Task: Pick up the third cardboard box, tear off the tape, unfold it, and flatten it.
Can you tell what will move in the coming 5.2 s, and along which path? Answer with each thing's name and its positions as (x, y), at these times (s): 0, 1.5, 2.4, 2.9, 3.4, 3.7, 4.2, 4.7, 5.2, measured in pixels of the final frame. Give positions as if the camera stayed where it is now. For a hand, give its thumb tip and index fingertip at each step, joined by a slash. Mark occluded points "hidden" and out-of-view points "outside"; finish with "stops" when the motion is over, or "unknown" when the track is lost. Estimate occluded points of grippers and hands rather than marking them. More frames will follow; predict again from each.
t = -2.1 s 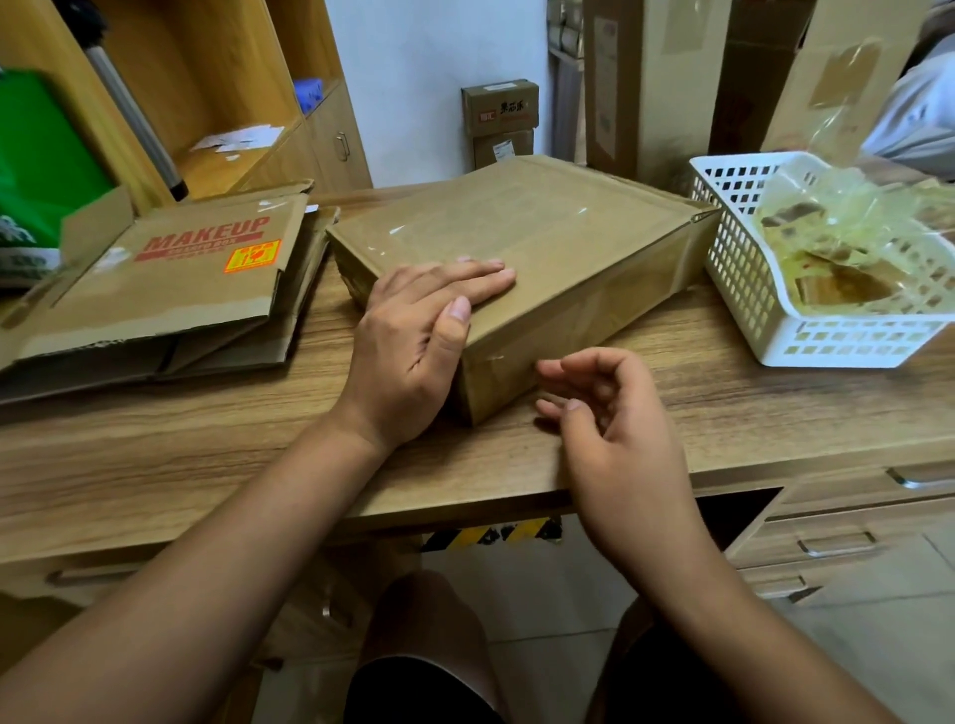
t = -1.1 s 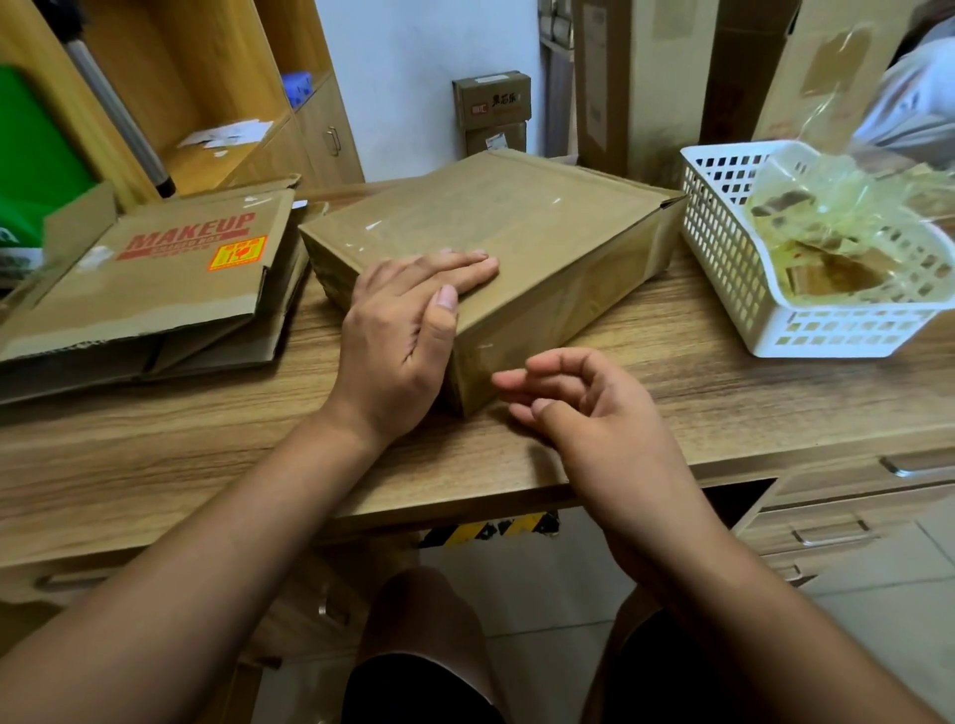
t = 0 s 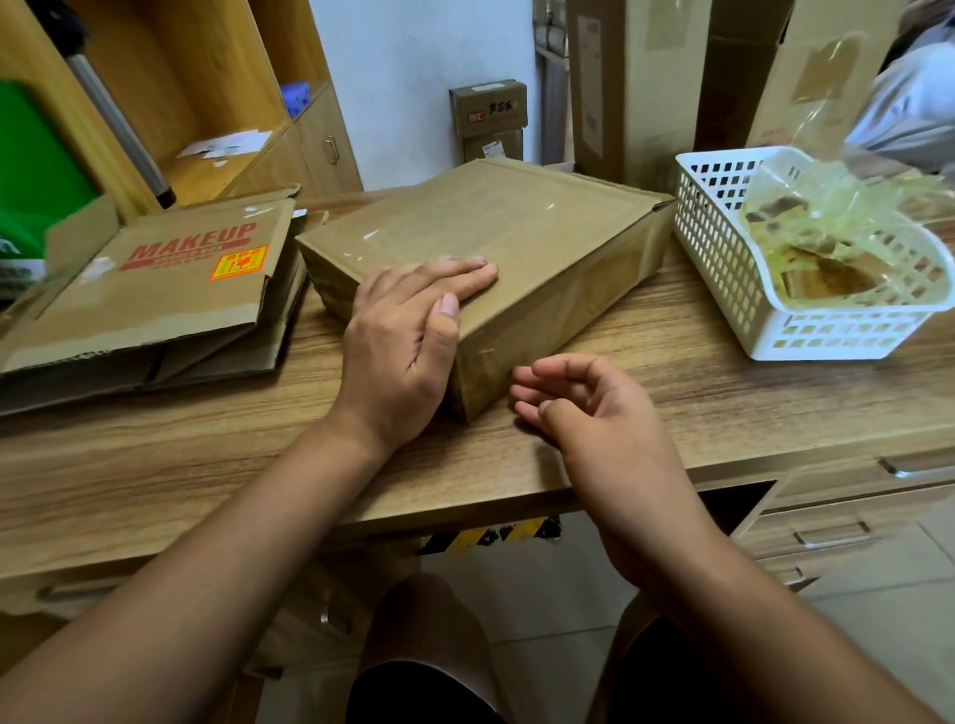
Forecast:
plain brown cardboard box: (486, 261) (479, 263) (479, 263) (476, 262) (465, 263) stops
right hand: (541, 407)/(531, 369) (544, 401)/(526, 367) (538, 393)/(523, 365) (514, 367)/(528, 344) (507, 358)/(530, 338) (497, 359)/(527, 335) (503, 359)/(529, 336) (497, 365)/(517, 348) (482, 370)/(508, 345)

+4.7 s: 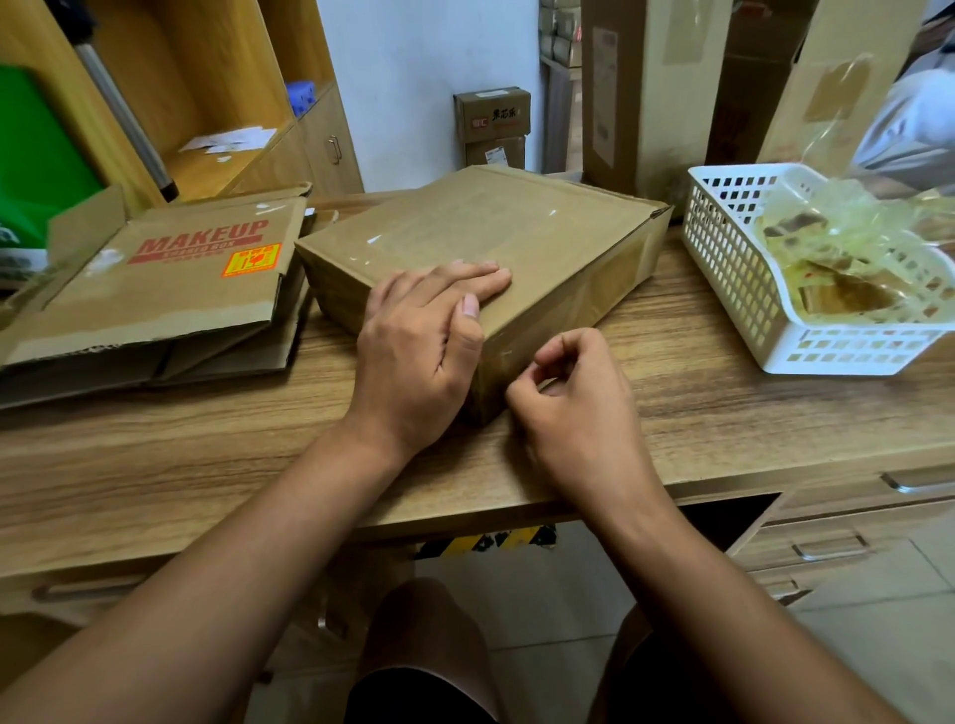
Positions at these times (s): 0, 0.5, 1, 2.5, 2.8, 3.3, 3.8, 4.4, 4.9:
plain brown cardboard box: (485, 267) (485, 268) (489, 269) (463, 269) (458, 278) (463, 282) (459, 284) (466, 290) (464, 294)
strip of clear packing tape: (497, 376) (504, 374) (501, 386) (555, 383) (575, 401) (602, 391) (559, 391) (559, 388) (513, 404)
left hand: (460, 291)/(501, 272) (461, 289)/(502, 271) (460, 290)/(502, 274) (547, 339)/(527, 274) (606, 335)/(550, 282) (544, 338)/(569, 281) (546, 329)/(570, 265) (525, 329)/(555, 273) (526, 327)/(550, 271)
right hand: (514, 370)/(536, 354) (500, 375)/(527, 351) (500, 412)/(503, 416) (565, 392)/(565, 390) (570, 435)/(575, 437) (585, 407)/(638, 403) (560, 438)/(593, 457) (558, 412)/(579, 345) (518, 442)/(501, 421)

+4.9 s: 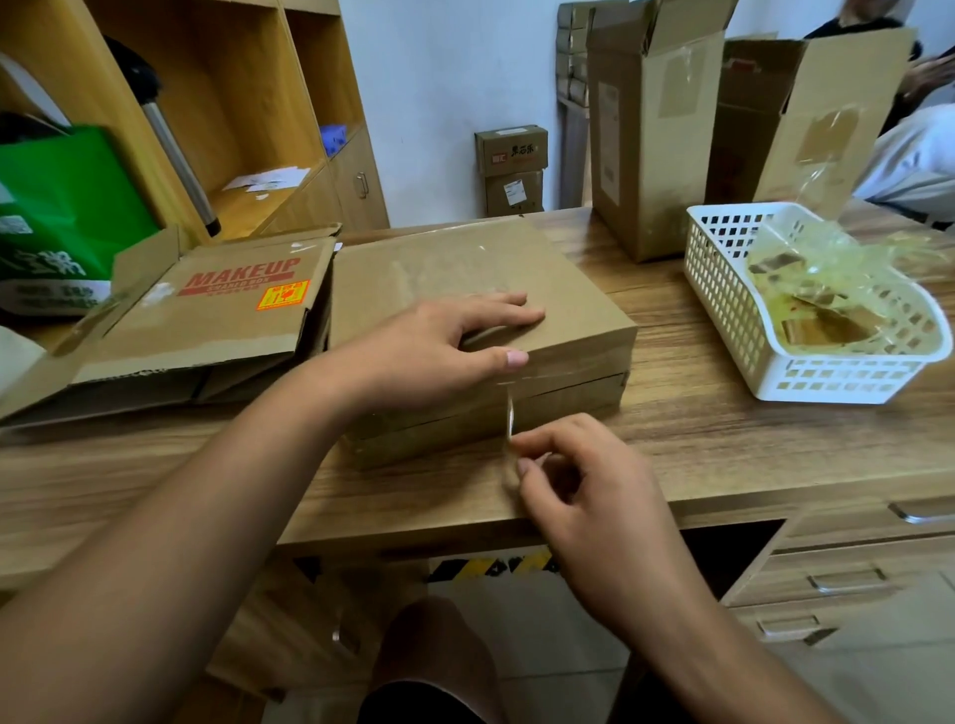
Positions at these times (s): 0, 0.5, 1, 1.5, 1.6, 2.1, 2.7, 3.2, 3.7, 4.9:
strip of clear packing tape: (512, 424) (537, 425) (517, 425) (494, 455) (529, 448) (571, 408) (561, 437) (591, 410) (582, 443) (613, 461)
left hand: (526, 355)/(550, 306) (522, 361)/(534, 321) (519, 360)/(544, 310) (530, 353)/(548, 306) (530, 354)/(546, 317) (537, 341)/(566, 311) (570, 331)/(578, 306) (574, 333)/(576, 292) (582, 331)/(581, 290) (564, 389)/(578, 313)
right hand: (517, 459)/(502, 439) (534, 445)/(551, 417) (529, 471)/(505, 414) (483, 497)/(483, 479) (510, 470)/(540, 459) (599, 430)/(574, 411) (536, 479)/(577, 466) (604, 419)/(635, 435) (581, 480)/(618, 503) (569, 473)/(626, 439)

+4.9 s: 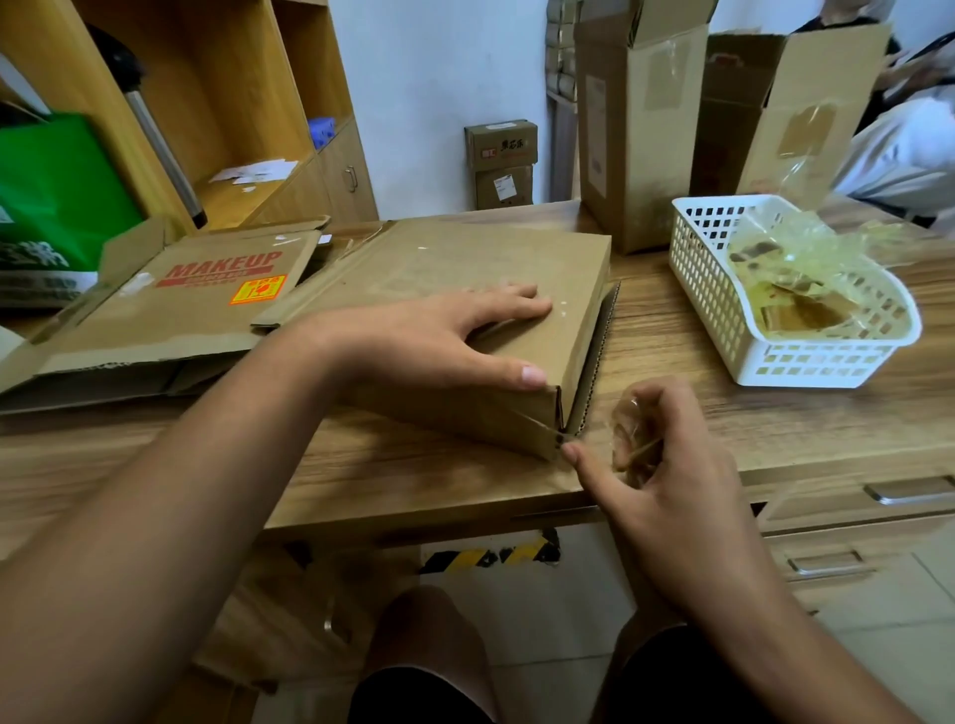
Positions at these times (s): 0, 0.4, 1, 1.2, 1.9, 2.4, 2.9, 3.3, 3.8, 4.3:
plain brown cardboard box: (460, 322) (452, 321) (448, 319) (442, 321) (449, 315) (450, 316) (449, 309) (460, 301) stops
strip of clear packing tape: (597, 440) (507, 474) (466, 384) (563, 334) (546, 318) (526, 321) (573, 265) (785, 175) (795, 251) (788, 260)
left hand: (549, 372)/(564, 300) (565, 362)/(564, 293) (514, 356)/(537, 327) (528, 347)/(549, 320) (548, 336)/(549, 321) (549, 331)/(554, 313) (540, 344)/(550, 317) (540, 351)/(559, 311) stops
right hand: (555, 453)/(609, 418) (496, 522)/(522, 510) (501, 429)/(491, 394) (582, 343)/(555, 291) (566, 330)/(579, 265) (531, 369)/(523, 321) (576, 278)/(566, 270) (779, 180)/(834, 87) (794, 240)/(770, 227) (789, 277)/(776, 241)

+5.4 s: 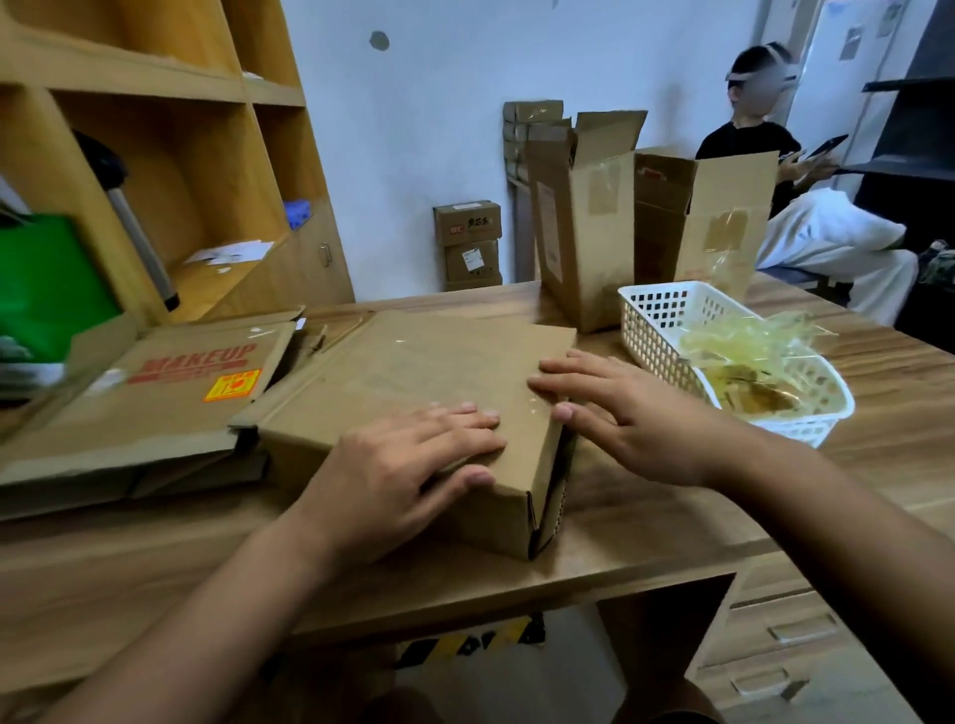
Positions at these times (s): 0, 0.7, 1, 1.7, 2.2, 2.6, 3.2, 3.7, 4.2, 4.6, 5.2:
plain brown cardboard box: (425, 411) (469, 387) (466, 385) (469, 387) (469, 398) (468, 398) (466, 398) (461, 400) (479, 393) (456, 405) (470, 401)
left hand: (490, 466)/(505, 434) (346, 422)/(379, 388) (398, 459)/(399, 390) (428, 482)/(419, 396) (441, 523)/(416, 394) (438, 521)/(361, 375) (427, 515)/(317, 376) (425, 511)/(322, 370) (432, 470)/(418, 390) (496, 432)/(508, 385) (465, 419)/(485, 393)
right hand: (555, 406)/(525, 370) (548, 467)/(504, 420) (569, 437)/(537, 387) (580, 469)/(550, 379) (575, 463)/(557, 392) (576, 463)/(565, 389) (583, 457)/(570, 392) (574, 461)/(566, 392) (608, 440)/(603, 392) (590, 484)/(559, 439) (588, 461)/(570, 434)

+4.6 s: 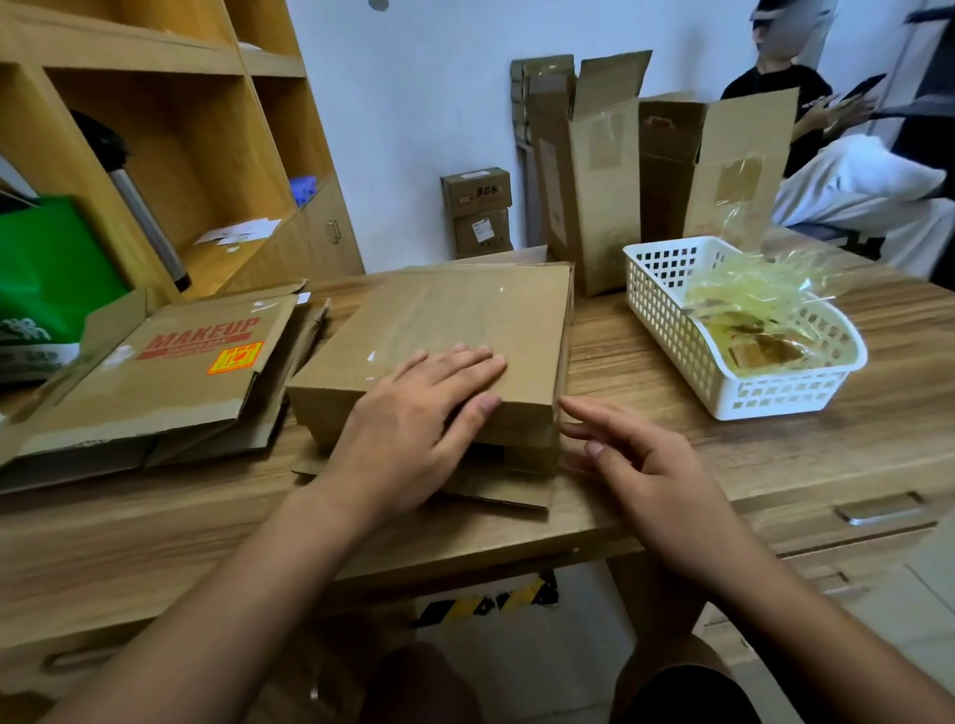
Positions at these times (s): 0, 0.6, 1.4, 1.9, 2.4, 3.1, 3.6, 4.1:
left hand: (490, 391)/(504, 345) (460, 380)/(482, 354) stops
right hand: (590, 443)/(557, 399) (587, 420)/(568, 392) (580, 420)/(570, 399) (582, 421)/(575, 399) (583, 425)/(574, 406) (586, 426)/(577, 401) (579, 429)/(565, 409) (580, 429)/(570, 408)

